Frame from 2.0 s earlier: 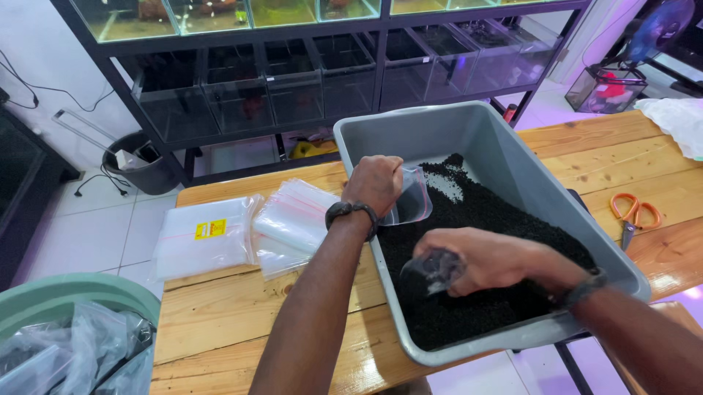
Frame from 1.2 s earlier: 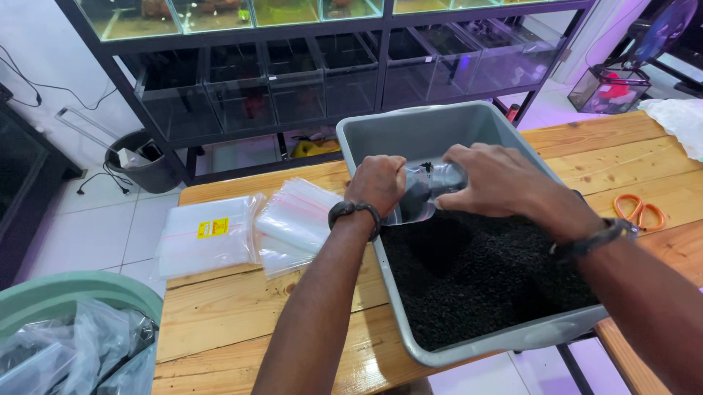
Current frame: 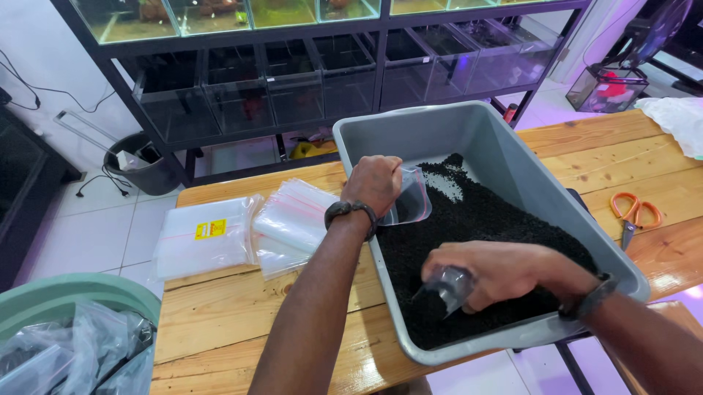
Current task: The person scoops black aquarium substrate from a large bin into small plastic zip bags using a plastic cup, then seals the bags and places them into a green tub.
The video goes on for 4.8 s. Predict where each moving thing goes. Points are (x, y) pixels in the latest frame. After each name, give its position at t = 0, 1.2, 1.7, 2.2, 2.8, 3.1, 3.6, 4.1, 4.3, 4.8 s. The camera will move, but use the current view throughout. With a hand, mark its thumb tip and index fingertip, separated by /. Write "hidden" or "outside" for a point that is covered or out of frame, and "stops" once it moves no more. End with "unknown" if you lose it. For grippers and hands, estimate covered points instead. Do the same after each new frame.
clear plastic scoop cup: (445, 290) (428, 178) (461, 239) (419, 261) (479, 211) (444, 184) (455, 166) (452, 224) (421, 259) (444, 241)
right hand: (468, 307)/(435, 283) (444, 207)/(436, 162) (488, 250)/(450, 222) (437, 279)/(412, 254) (488, 242)/(477, 196) (451, 209)/(447, 166) (468, 191)/(458, 142) (479, 231)/(446, 215) (437, 262)/(406, 249) (444, 273)/(424, 235)

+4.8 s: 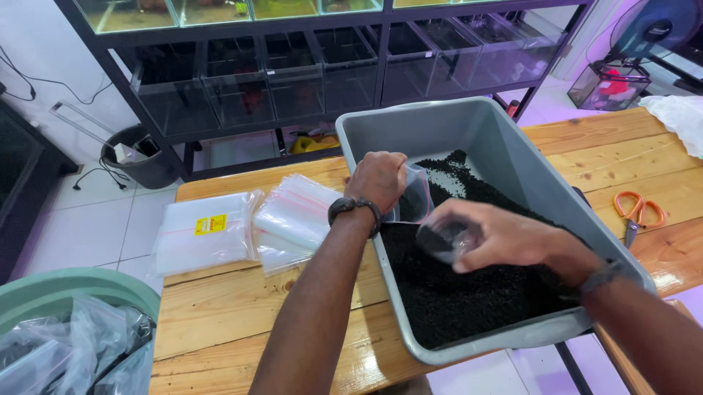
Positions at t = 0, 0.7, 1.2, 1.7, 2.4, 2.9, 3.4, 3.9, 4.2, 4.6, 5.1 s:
clear plastic scoop cup: (448, 238) (431, 183) (451, 183) (418, 282) (463, 204) (432, 184) (464, 211) (430, 299) (442, 282) (482, 215) (438, 184)
right hand: (448, 270)/(427, 232) (441, 207)/(436, 167) (475, 204)/(460, 163) (440, 292)/(410, 274) (468, 240)/(464, 194) (429, 211)/(442, 168) (485, 233)/(468, 189) (459, 305)/(420, 294) (461, 310)/(433, 278) (479, 247)/(475, 189) (433, 210)/(446, 174)

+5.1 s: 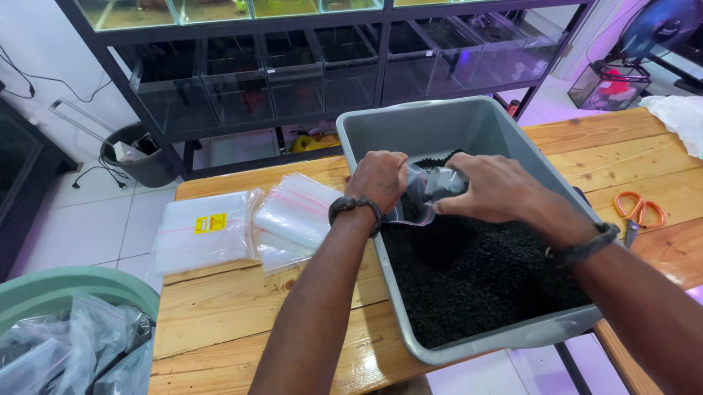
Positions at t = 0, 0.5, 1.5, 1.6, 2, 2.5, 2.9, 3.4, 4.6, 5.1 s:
clear plastic scoop cup: (439, 184) (452, 160) (434, 251) stops
clear zip bag with black substrate: (409, 202) (411, 200) (410, 202) (410, 202) (420, 203) (420, 180) (432, 199) (417, 204) (407, 212) (404, 218)
left hand: (407, 161)/(404, 174) (407, 161)/(407, 171) (407, 165)/(408, 167) (408, 165)/(411, 162) (427, 226)/(419, 213) (382, 183)/(385, 180) (405, 157)/(402, 148) (404, 193)/(391, 183) (347, 153)/(344, 143) (341, 175)/(345, 168)
right hand: (435, 210)/(447, 173) (430, 187)/(446, 136) (428, 196)/(437, 174) (419, 190)/(426, 169) (430, 180)/(429, 181) (470, 140)/(465, 138) (500, 135)/(487, 136) (463, 165)/(460, 153) (494, 132)/(493, 117) (484, 152)/(480, 135)

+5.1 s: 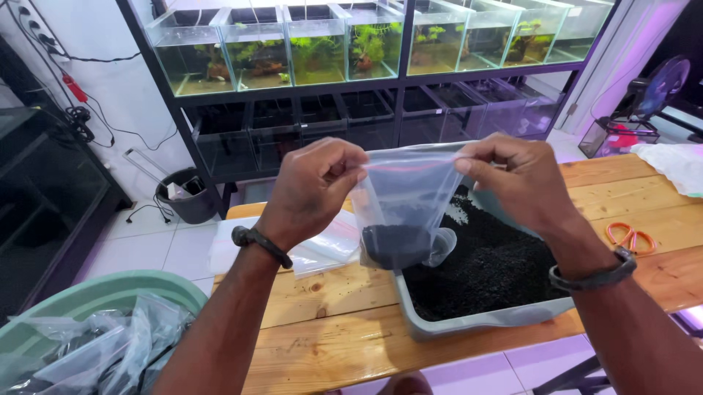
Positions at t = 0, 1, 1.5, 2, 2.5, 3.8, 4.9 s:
clear zip bag with black substrate: (404, 207) (285, 309) (277, 314) (278, 315) (281, 313) (289, 304) (293, 314)
left hand: (361, 174)/(364, 168) (246, 280)/(250, 270) (251, 292)/(250, 273) (282, 281)/(278, 259) (282, 277)/(280, 258) (272, 274)/(267, 258) (267, 302)/(274, 306)
right hand: (459, 165)/(457, 155) (336, 265)/(333, 263) (305, 279)/(300, 276) (296, 277)/(285, 279) (292, 272)/(287, 277) (367, 250)/(372, 250) (321, 288)/(319, 294)

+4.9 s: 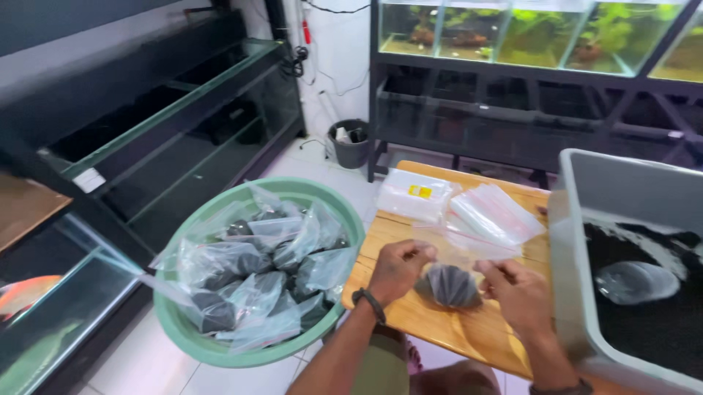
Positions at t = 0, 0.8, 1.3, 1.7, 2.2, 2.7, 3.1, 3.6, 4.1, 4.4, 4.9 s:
clear zip bag with black substrate: (450, 272) (297, 269) (222, 321) (216, 328) (214, 325) (197, 309) (197, 309) (197, 309) hidden hidden hidden
left hand: (432, 250)/(435, 257) (268, 252)/(273, 260) (205, 314)/(202, 331) (197, 327)/(204, 334) (194, 322)/(192, 310) (231, 327)/(210, 310) (293, 289)/(285, 273) (389, 235)/(383, 219) (492, 237)/(493, 224) (497, 231)/(493, 221) (489, 223)/(470, 207)
right hand: (482, 263)/(475, 267) (331, 263)/(328, 265) (251, 336)/(256, 340) (242, 343)/(254, 345) (229, 359)/(230, 330) (253, 373)/(242, 332) (302, 299)/(298, 273) (392, 246)/(408, 224) (492, 242)/(511, 229) (499, 246)/(508, 240) (496, 254)/(505, 248)

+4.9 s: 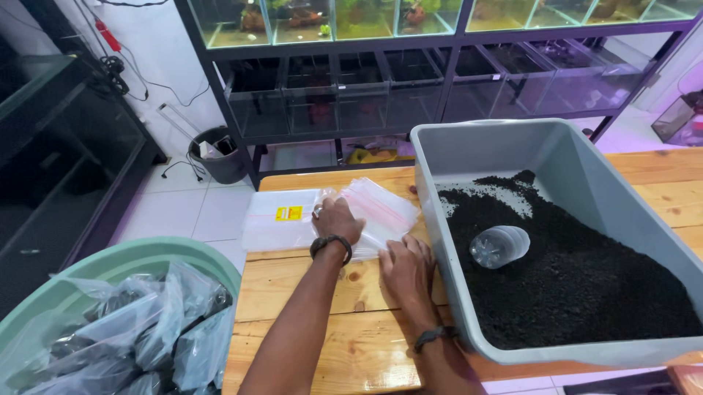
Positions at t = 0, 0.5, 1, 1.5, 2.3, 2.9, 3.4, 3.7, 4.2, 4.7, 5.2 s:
empty clear zip bag: (371, 219) (369, 223) (368, 224) (374, 225) (332, 327) (334, 348) (341, 378) (347, 374) (360, 361) (395, 256) (505, 160)
left hand: (366, 220)/(343, 208) (370, 213)/(352, 203) (361, 207)/(360, 190) (347, 194)/(349, 192) (341, 271)/(332, 244) (342, 347)/(337, 350) (323, 346)/(329, 351) (338, 370)/(328, 327) (352, 319)/(366, 316) (373, 286)/(373, 281) (517, 223)/(494, 218)
right hand: (380, 252)/(387, 242) (380, 252)/(387, 243) (380, 255)/(386, 243) (377, 243)/(401, 235) (361, 309)/(363, 316) (336, 352)/(360, 372) (348, 351)/(378, 374) (374, 327)/(395, 340) (386, 305)/(406, 319) (444, 262)/(429, 234) (560, 180)/(549, 158)

